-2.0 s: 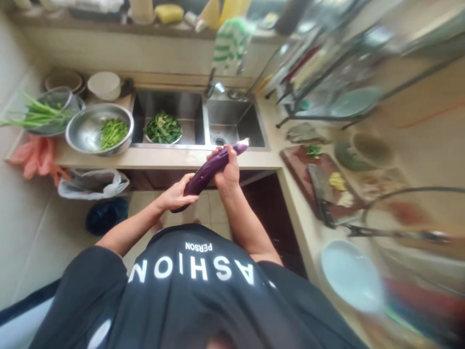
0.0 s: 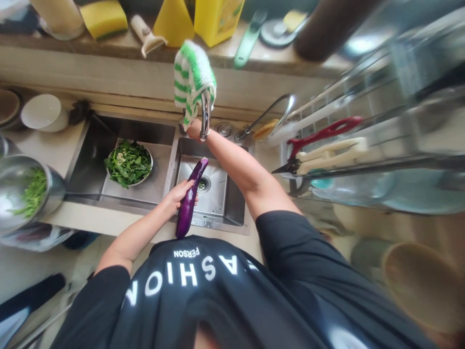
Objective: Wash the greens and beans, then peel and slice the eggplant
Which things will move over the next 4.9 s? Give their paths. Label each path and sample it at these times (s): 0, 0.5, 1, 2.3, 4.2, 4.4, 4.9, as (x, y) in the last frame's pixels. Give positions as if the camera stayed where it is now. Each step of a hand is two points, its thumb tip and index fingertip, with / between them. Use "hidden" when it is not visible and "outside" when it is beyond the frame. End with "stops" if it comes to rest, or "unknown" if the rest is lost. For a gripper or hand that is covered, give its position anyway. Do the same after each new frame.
long purple eggplant: (190, 199) (192, 188) (206, 150) (206, 168) (176, 182) (171, 184) (166, 188)
cream vegetable peeler: (147, 36) (147, 36) (147, 36) (147, 36) outside (156, 111) (204, 204)
left hand: (196, 179)/(194, 184) (196, 173)/(195, 172) (201, 166)/(196, 158) (192, 133)/(196, 141) (172, 165)/(177, 173) (162, 165)/(173, 173) (161, 167)/(173, 181)

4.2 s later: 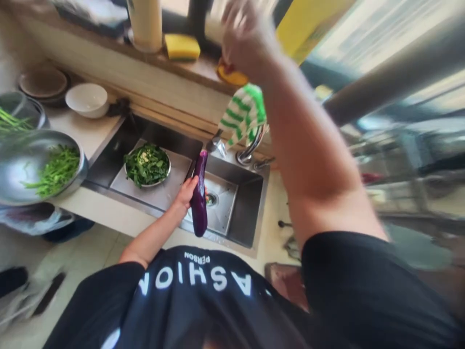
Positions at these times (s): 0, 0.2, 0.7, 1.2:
long purple eggplant: (199, 194) (194, 194) (189, 197) (194, 206)
cream vegetable peeler: (222, 34) (246, 130) (241, 221) (239, 226)
left hand: (200, 177)/(201, 185) (190, 174)/(198, 184) (190, 176)/(199, 192) (197, 189)/(205, 202)
right hand: (241, 50)/(212, 47) (268, 140)/(265, 131) (274, 228)/(235, 211) (242, 227)/(228, 210)

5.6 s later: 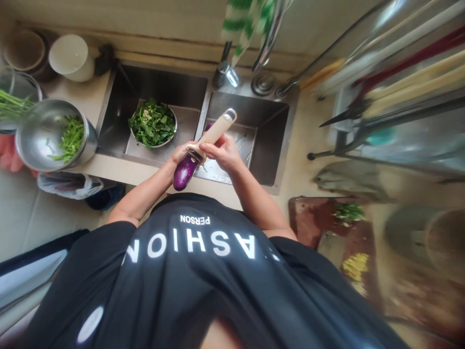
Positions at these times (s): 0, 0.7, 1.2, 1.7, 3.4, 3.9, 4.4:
long purple eggplant: (190, 163) (192, 160) (192, 159) (190, 162) hidden (207, 150) hidden
cream vegetable peeler: (214, 134) (217, 133) (223, 131) hidden (239, 132) (233, 133) (239, 129)
left hand: (199, 146)/(204, 145) (199, 145)/(201, 152) (200, 144)/(208, 149) (200, 146)/(209, 154) unknown
right hand: (199, 145)/(203, 141) (202, 143)/(206, 140) (208, 139)/(211, 137) unknown

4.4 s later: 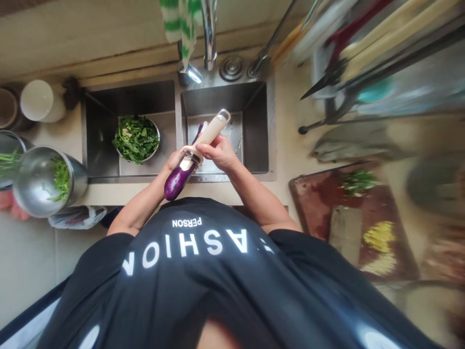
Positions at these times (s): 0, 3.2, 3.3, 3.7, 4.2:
long purple eggplant: hidden (185, 171) (187, 167) (187, 159) (168, 169)
cream vegetable peeler: (209, 135) (244, 112) (242, 116) (216, 131) hidden
right hand: (194, 147)/(198, 146) (232, 114)/(239, 117) (231, 114)/(232, 121) (202, 130)/(208, 133) unknown

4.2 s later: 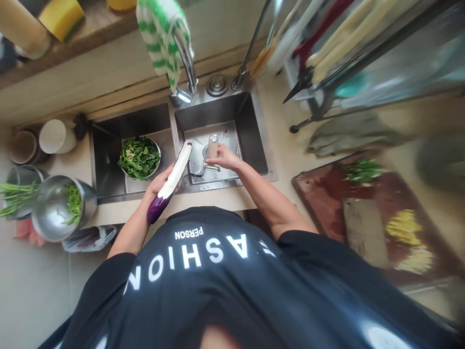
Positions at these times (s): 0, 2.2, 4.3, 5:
cream vegetable peeler: hidden (198, 145) (190, 153) (193, 148)
left hand: (175, 166)/(182, 166) (186, 159)/(194, 169) (188, 155)/(194, 157) unknown

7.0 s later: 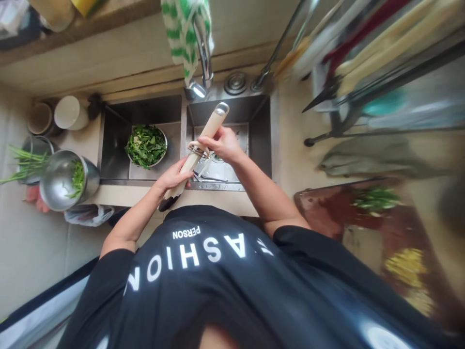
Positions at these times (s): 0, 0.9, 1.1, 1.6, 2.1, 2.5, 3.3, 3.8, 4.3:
long purple eggplant: (182, 175) (176, 177) (177, 174) (180, 176) (185, 180) (184, 181) (177, 182) (174, 180) (173, 180)
cream vegetable peeler: (210, 128) (227, 135) (229, 137) (215, 133) (195, 147) (198, 148) (215, 134) (230, 128) (208, 145)
left hand: (196, 174)/(196, 157) (186, 173)/(189, 164) (189, 157)/(187, 158) (184, 160)/(189, 169) (187, 159)/(195, 168) (186, 160)/(195, 169) (179, 167)/(187, 180) (174, 171)/(181, 169) (174, 172)/(177, 163)
right hand: (197, 137)/(204, 134) (213, 138)/(221, 141) (216, 137)/(220, 139) (211, 126)/(213, 134) (180, 160)/(189, 156) (184, 155)/(195, 156) (202, 137)/(210, 141) (218, 128)/(224, 133) (197, 140)/(202, 146)

